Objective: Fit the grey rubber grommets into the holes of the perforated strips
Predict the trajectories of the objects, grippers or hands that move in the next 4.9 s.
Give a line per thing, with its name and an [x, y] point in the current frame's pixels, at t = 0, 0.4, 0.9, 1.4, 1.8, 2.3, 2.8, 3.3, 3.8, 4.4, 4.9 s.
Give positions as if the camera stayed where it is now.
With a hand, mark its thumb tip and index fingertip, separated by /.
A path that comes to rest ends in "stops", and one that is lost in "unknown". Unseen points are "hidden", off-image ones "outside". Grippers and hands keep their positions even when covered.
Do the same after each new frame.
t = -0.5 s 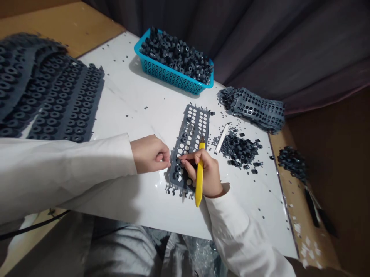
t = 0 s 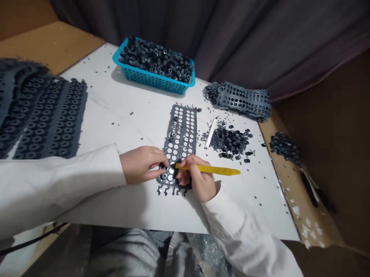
yellow craft knife: [207, 169] [205, 172] [200, 173] [200, 174] [205, 175] [202, 173] [200, 176] [198, 177] [200, 178] [199, 179] [218, 188]
handful of grey rubber grommets: [162, 165] [163, 167] [161, 164] [160, 160] [158, 157] [154, 162] [154, 164] [154, 167] hidden hidden [161, 160]
right hand: [189, 157]/[182, 167] [185, 163]/[182, 173] [183, 165]/[180, 177] [183, 164]/[182, 177] [185, 164]/[182, 176] [182, 168]/[181, 181] [180, 170]/[181, 186] [181, 169]/[181, 184] [179, 171]/[181, 186] [180, 173]/[181, 187] [188, 169]/[185, 177]

